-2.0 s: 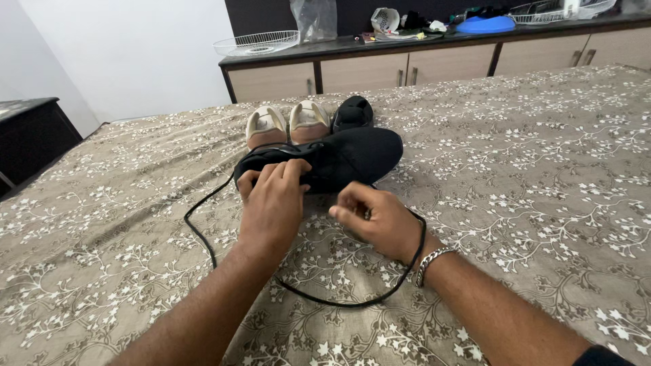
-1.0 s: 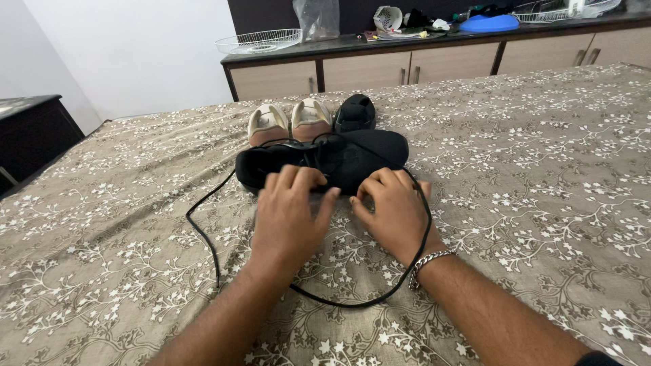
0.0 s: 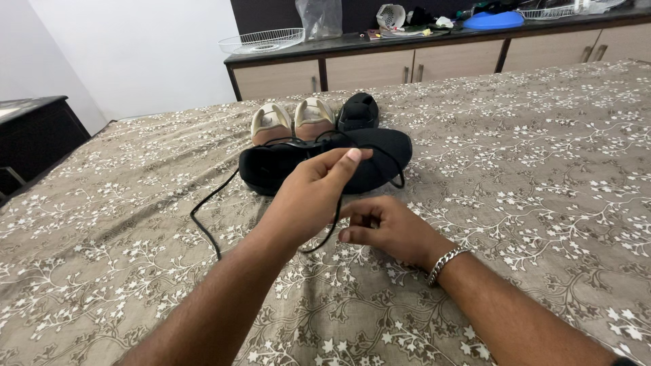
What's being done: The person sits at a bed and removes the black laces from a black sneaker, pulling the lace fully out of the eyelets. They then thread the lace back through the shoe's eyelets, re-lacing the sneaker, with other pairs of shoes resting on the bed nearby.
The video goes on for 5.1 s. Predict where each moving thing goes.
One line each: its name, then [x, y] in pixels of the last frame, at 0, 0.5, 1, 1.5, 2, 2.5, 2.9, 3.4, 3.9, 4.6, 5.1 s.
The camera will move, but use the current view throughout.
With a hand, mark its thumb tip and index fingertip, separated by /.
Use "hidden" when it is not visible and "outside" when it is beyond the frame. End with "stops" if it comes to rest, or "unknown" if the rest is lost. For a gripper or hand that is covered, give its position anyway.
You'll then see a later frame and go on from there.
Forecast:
black sneaker with loose lace: [325, 146] [325, 146] [325, 146] [325, 146] [325, 146] [325, 146] [325, 146] [319, 175] [321, 181] [315, 168] [325, 163]
black shoelace: [376, 150] [389, 207] [419, 195] [417, 201] [413, 208] [418, 210] [404, 199] [364, 169] [355, 142] [367, 177] [363, 197]
left hand: [350, 156]/[364, 158] [358, 166]/[349, 149] [297, 199]/[291, 172] [336, 211]/[335, 200] [342, 211]/[339, 200] [316, 199]/[297, 166] [305, 198]/[291, 163] [300, 190]/[289, 181] [302, 190]/[292, 173] [286, 197]/[266, 175] [289, 196]/[230, 149]
right hand: [341, 238]/[337, 225] [346, 220]/[340, 217] [365, 182]/[361, 179] [359, 192]/[362, 182] [351, 201]/[344, 197] [357, 197]/[350, 192] [339, 176]/[335, 169] [307, 171]/[302, 164] [307, 165]/[300, 165] [302, 180]/[316, 162] [302, 188]/[317, 199]

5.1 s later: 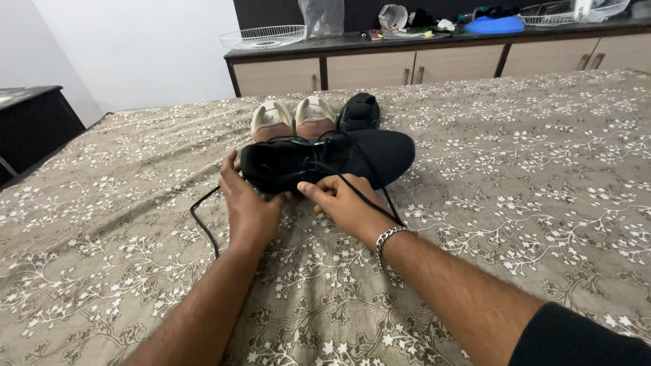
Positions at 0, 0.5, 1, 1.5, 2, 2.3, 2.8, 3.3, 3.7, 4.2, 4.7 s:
black shoelace: [362, 197] [373, 192] [350, 191] [350, 188] [309, 205] [309, 219] [314, 219] [302, 223] [303, 234] [316, 224] [307, 224]
left hand: [287, 195]/[230, 146] [293, 194]/[248, 152] [293, 197]/[246, 156] stops
right hand: [301, 187]/[316, 199] [312, 182]/[319, 196] [302, 208]/[321, 229] [307, 213]/[316, 221] [307, 202]/[314, 214] [304, 216]/[313, 224] [307, 192]/[312, 206] [306, 197]/[313, 209] [304, 248]/[317, 248] [312, 198]/[315, 210] [311, 194]/[315, 204]

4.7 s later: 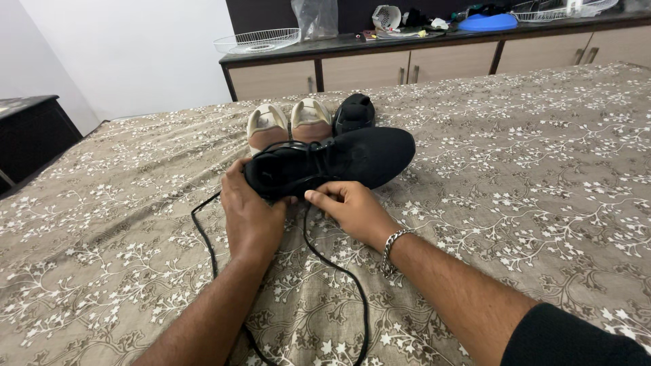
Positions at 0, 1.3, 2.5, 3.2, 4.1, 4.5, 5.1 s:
left hand: [289, 200]/[246, 161] [309, 141]/[302, 141] [308, 146]/[292, 138] [307, 145]/[292, 143] [307, 158]/[303, 150] stops
right hand: [309, 196]/[313, 206] [310, 191]/[315, 207] [304, 195]/[311, 198] [315, 191]/[323, 198] [317, 178]/[321, 173] [317, 176]/[326, 179] [316, 176]/[317, 186]

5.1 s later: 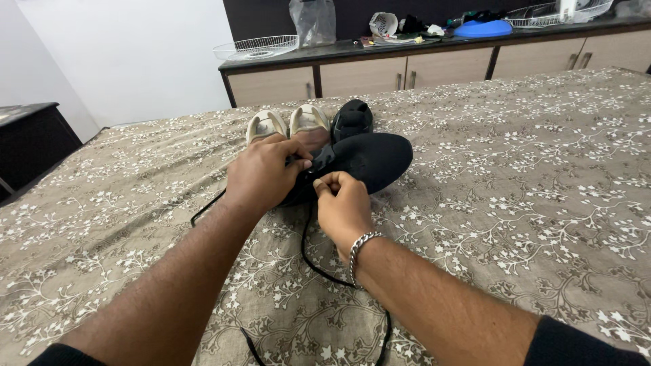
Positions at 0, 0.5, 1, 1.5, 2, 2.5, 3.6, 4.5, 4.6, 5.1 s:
black shoelace: [305, 226] [307, 225] [308, 225] [307, 226] [312, 232] [315, 232] [317, 233] [312, 233] [312, 237] [318, 229]
left hand: [308, 163]/[302, 159] [306, 162]/[302, 157] [307, 164]/[301, 157] [306, 165]/[299, 160] [301, 155]/[292, 153] [294, 146]/[284, 146] [297, 144]/[288, 146] [296, 143]/[290, 128] [287, 143]/[288, 124] [329, 236]/[313, 235]
right hand: [315, 182]/[316, 191] [310, 187]/[321, 190] [316, 183]/[326, 189] [304, 195]/[334, 197] [305, 201]/[315, 207] [308, 204]/[319, 209] [312, 207]/[322, 211] [303, 215]/[317, 220] [296, 227]/[310, 223] [330, 234]/[324, 244]

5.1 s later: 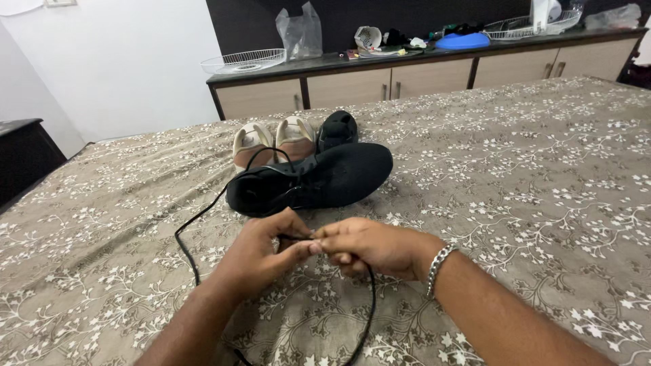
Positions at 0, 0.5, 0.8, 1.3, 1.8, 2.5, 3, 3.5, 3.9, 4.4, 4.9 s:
black sneaker with loose lace: [310, 181] [310, 181] [310, 181] [310, 181] [310, 162] [309, 176] [310, 178] [311, 177] [310, 177] [304, 180] [304, 180]
black shoelace: [305, 239] [286, 195] [342, 245] [298, 239] stops
left hand: [316, 246]/[301, 245] [256, 207]/[253, 235] [319, 249]/[309, 263] [273, 183]/[269, 171] [281, 178]/[282, 166] [273, 161]/[261, 143] [279, 170]/[269, 142] [281, 179]/[280, 176] [283, 185]/[278, 176] [283, 179]/[267, 156] [284, 177]/[267, 154]
right hand: [317, 244]/[311, 254] [493, 139]/[439, 140] [462, 130]/[443, 136] [306, 168]/[305, 151] [286, 176]/[289, 180] [287, 184]/[292, 172] [287, 175]/[281, 172] [286, 180]/[289, 181] [296, 180]/[299, 174] [307, 174]/[305, 163] [306, 176]/[304, 163]

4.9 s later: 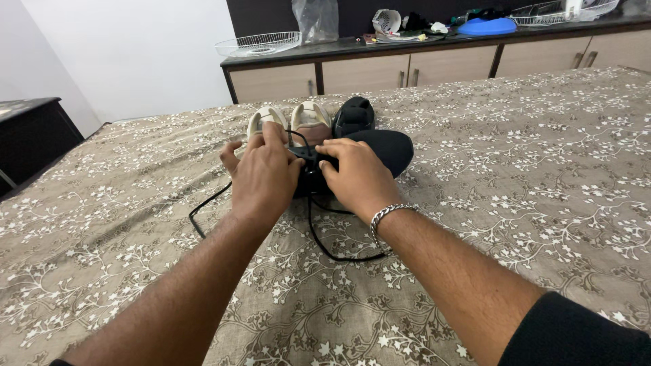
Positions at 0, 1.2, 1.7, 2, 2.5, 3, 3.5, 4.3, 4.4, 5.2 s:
black shoelace: [311, 222] [310, 222] [308, 198] [308, 198] [308, 205] [307, 202] [299, 155] [305, 161] [303, 159] [282, 150]
left hand: [298, 163]/[282, 139] [303, 164]/[299, 149] [236, 125]/[237, 127] [198, 159]/[201, 163] [285, 158]/[288, 147] [282, 144]/[279, 144] [204, 150]/[203, 157] [286, 151]/[286, 150] [282, 146]/[281, 146] [236, 146]/[233, 149]
right hand: [321, 163]/[319, 149] [318, 187]/[319, 150] [317, 192]/[319, 150] [328, 201]/[323, 149] [343, 183]/[342, 152] [329, 199]/[323, 160] stops

